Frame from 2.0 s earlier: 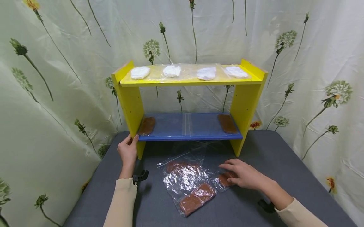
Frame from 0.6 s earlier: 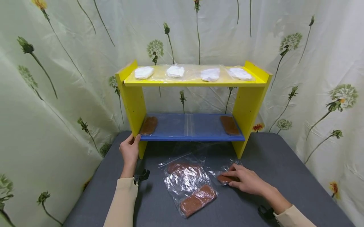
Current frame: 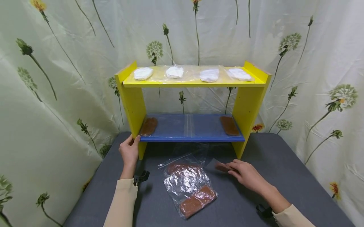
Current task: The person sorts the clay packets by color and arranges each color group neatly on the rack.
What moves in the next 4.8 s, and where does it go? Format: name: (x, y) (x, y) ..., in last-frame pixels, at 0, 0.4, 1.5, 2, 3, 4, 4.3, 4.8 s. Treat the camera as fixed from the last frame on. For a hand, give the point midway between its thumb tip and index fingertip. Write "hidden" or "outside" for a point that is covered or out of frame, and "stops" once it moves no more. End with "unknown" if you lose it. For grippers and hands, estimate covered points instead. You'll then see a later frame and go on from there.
brown clay packet in clear bag: (222, 167) (221, 163) (220, 142) (211, 131) (206, 119) (208, 126) stops
right hand: (226, 172) (224, 167) (226, 142) (217, 129) (211, 119) (202, 133) (200, 135) (200, 136)

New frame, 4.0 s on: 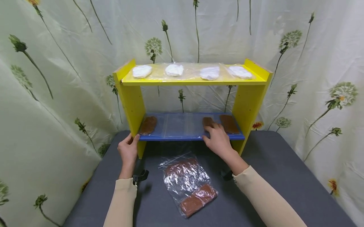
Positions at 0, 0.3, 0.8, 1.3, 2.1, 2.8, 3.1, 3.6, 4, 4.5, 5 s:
long brown clay packet in clear bag: (196, 197) (196, 197) (196, 197) (196, 197) (196, 197) (194, 199) (194, 199) (193, 198) (189, 194) (189, 192) (186, 180)
right hand: (202, 132) (200, 134) (200, 134) (197, 142) (188, 171) (195, 206) (195, 204) (192, 202) (190, 197) (192, 194) (190, 186)

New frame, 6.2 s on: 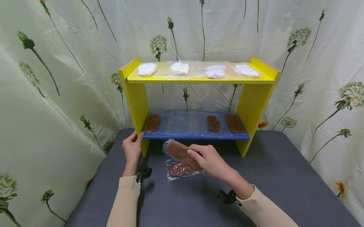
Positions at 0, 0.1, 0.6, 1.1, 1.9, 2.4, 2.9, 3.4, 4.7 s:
long brown clay packet in clear bag: (184, 155) (183, 153) (181, 142) (179, 126) (191, 114) (190, 121) stops
right hand: (185, 156) (185, 154) (183, 140) (183, 122) (194, 108) (189, 123) (186, 131) (187, 132) (220, 127)

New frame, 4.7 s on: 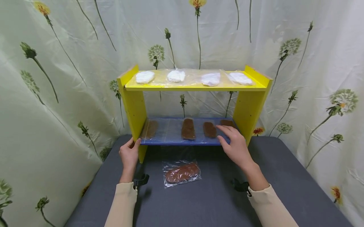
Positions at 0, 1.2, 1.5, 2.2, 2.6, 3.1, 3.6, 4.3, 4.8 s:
left hand: (135, 137) (133, 135) (123, 130) (152, 132) (175, 154) (184, 172) (185, 175) (183, 172) (182, 173)
right hand: (216, 132) (252, 127) (247, 132) (245, 137) stops

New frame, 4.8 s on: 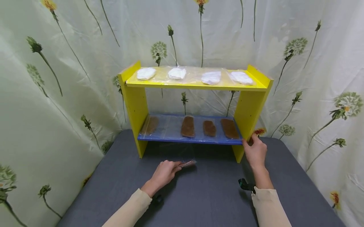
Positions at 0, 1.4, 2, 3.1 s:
oval brown clay packet in clear bag: (183, 165) (183, 149) (176, 135) (169, 124)
left hand: (179, 169) (177, 150) (170, 132) (162, 119)

